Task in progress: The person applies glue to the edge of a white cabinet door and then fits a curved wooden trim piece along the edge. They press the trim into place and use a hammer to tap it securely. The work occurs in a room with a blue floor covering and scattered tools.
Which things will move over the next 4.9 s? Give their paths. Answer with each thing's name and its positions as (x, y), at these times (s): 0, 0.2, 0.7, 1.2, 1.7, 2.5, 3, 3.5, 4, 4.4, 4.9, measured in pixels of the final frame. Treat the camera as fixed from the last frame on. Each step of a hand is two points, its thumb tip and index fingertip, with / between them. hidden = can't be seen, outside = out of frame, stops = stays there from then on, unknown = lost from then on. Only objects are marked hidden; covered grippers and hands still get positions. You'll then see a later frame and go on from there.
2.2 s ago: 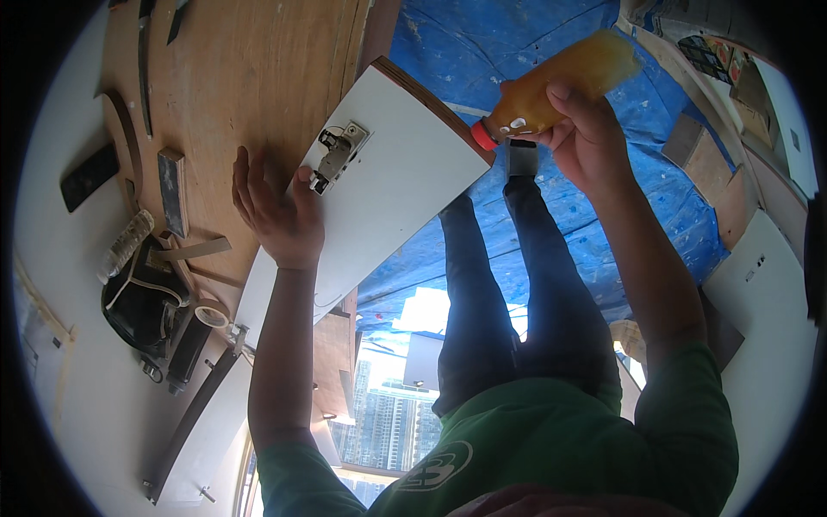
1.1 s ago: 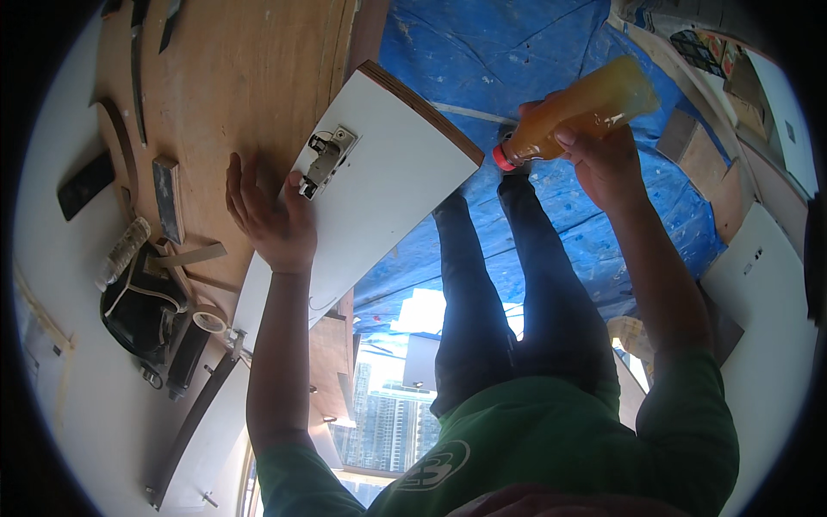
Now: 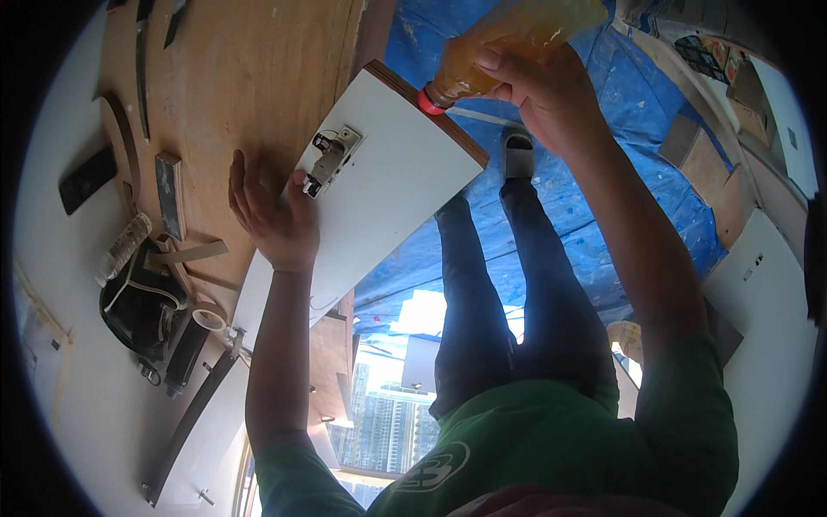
amber glue bottle with red cap: (510, 41) (539, 73) (565, 101) (560, 101) (559, 97) (525, 56) (492, 35) (457, 26) (456, 27) (454, 30) (504, 41)
right hand: (484, 71)/(476, 39) (509, 102)/(498, 62) (575, 100)/(541, 81) (561, 111)/(536, 85) (531, 131)/(524, 82) (497, 91)/(489, 53) (473, 64)/(468, 31) (451, 40)/(446, 15) (442, 39)/(441, 13) (437, 24)/(433, 11) (478, 59)/(475, 29)

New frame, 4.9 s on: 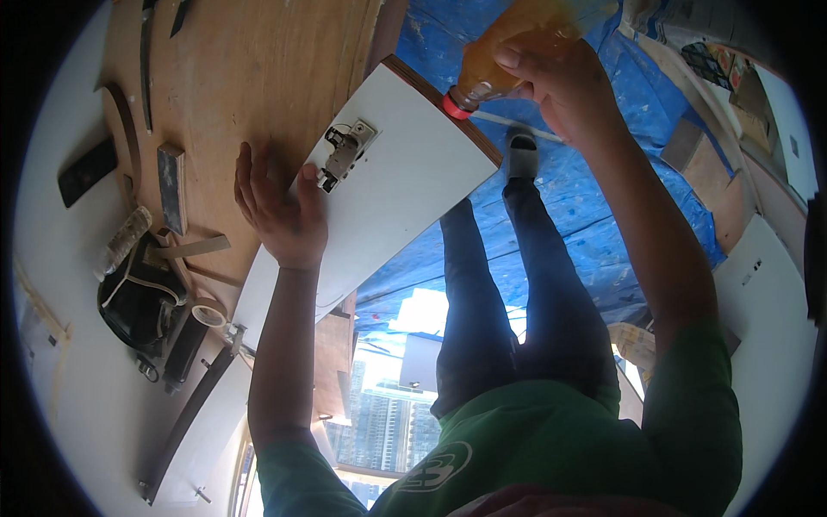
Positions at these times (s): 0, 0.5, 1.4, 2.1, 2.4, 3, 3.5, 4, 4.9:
amber glue bottle with red cap: (523, 41) (464, 20) (604, 109) (564, 96) (563, 88) (572, 96) (586, 117) (577, 102) (486, 24)
right hand: (499, 58)/(494, 27) (459, 9)/outside (607, 124)/(577, 91) (567, 99)/(537, 79) (555, 103)/(536, 76) (540, 121)/(533, 88) (555, 141)/(550, 107) (545, 126)/(539, 93) (457, 40)/(449, 26)

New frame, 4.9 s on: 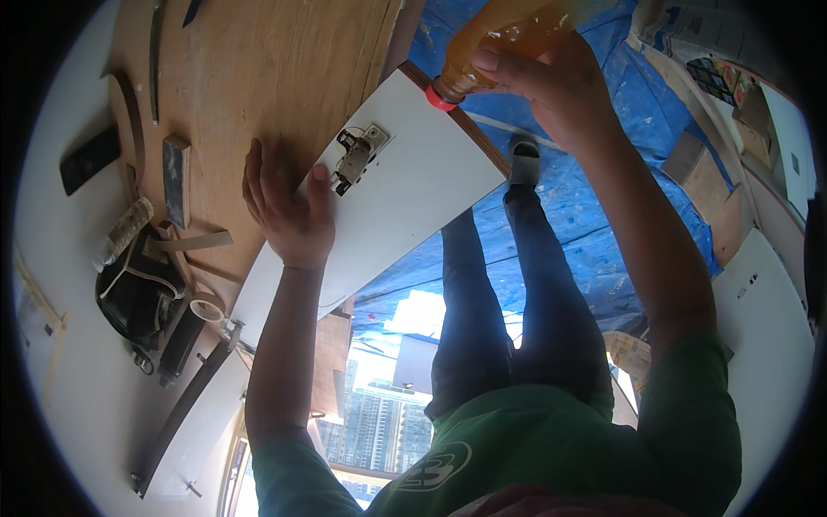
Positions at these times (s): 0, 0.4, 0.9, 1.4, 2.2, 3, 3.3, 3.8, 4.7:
amber glue bottle with red cap: (507, 36) (484, 23) (503, 35) (602, 139) (569, 84) (491, 19) (457, 18) (573, 92) (665, 274)
right hand: (478, 51)/(470, 35) (465, 21)/(464, 12) (488, 45)/(486, 27) (586, 153)/(577, 125) (536, 112)/(534, 83) (470, 32)/(465, 11) (453, 2)/outside (544, 112)/(542, 84) (665, 267)/(658, 277)

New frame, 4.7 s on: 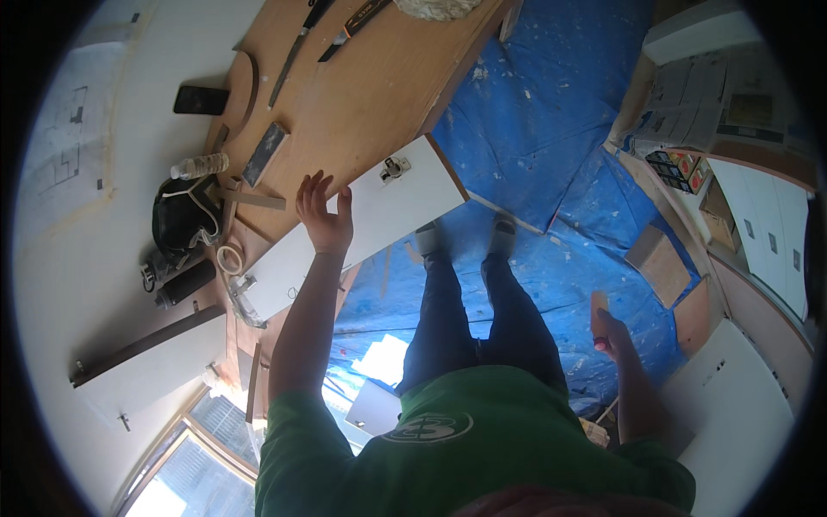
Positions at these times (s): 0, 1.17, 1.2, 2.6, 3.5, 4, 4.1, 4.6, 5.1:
amber glue bottle with red cap: (600, 318) (502, 77) (491, 71) (357, 61) (317, 80) stops
right hand: (599, 310)/(594, 322) (505, 68)/(518, 91) (494, 61)/(509, 83) (341, 82)/(370, 72) (309, 93)/(337, 93) (310, 95)/(343, 98) (311, 92)/(343, 97) (405, 48)/(409, 45) (436, 75)/(437, 66)

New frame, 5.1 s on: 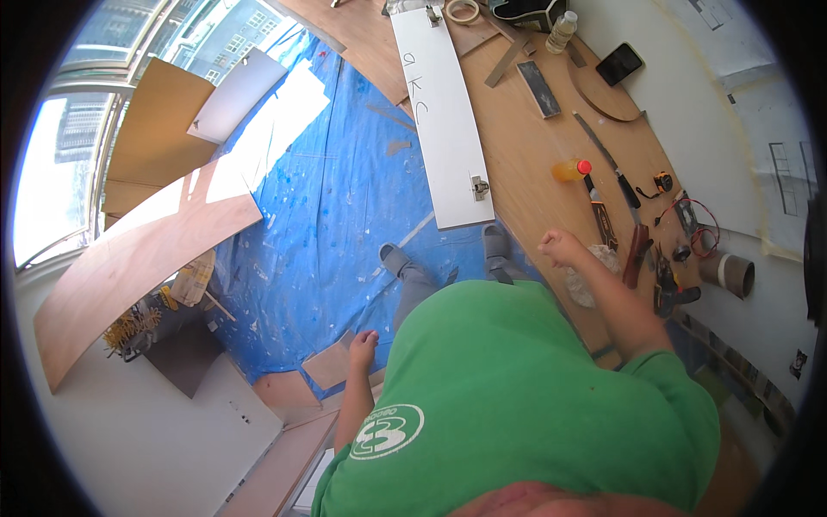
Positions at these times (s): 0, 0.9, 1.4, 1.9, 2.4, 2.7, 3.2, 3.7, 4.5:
left hand: (375, 332)/(375, 332) (291, 289)/(295, 291) (287, 273)/(290, 278) (279, 195)/(281, 201) (274, 99)/(277, 105) (275, 79)/(277, 86) (283, 88)/(284, 95) (274, 81)/(276, 85) (316, 36)/(325, 30)
right hand: (537, 245)/(543, 248) (443, 230)/(452, 234) (398, 143)/(408, 145) (410, 112)/(415, 116) (399, 135)/(402, 141) (375, 167)/(376, 174) (378, 169)/(379, 177) (373, 171)/(374, 179) (379, 176)/(380, 186)

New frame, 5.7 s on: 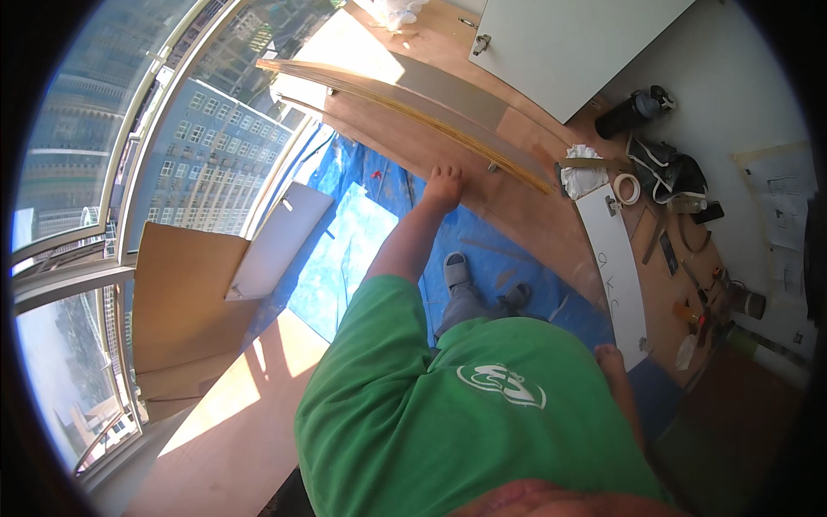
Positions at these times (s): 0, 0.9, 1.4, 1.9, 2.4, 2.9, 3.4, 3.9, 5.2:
long thin brown edge trim strip: (433, 184) (486, 254) (522, 266) (500, 263) (522, 275) (529, 313) (557, 290) (549, 271) (615, 302)
left hand: (452, 190)/(461, 181) (535, 277)/(537, 265) (497, 276)/(496, 265) (522, 277)/(521, 267) (466, 262)/(468, 253) (460, 272)/(458, 262) (485, 254)/(491, 243) (469, 252)/(461, 247) (505, 251)/(518, 231)
right hand: (596, 347)/(595, 349) (552, 284)/(552, 255) (576, 285)/(575, 264) (588, 309)/(587, 285) (592, 316)/(588, 304) (570, 363)/(571, 354) (598, 350)/(599, 334) (633, 324)/(625, 312) (644, 377)/(644, 360)

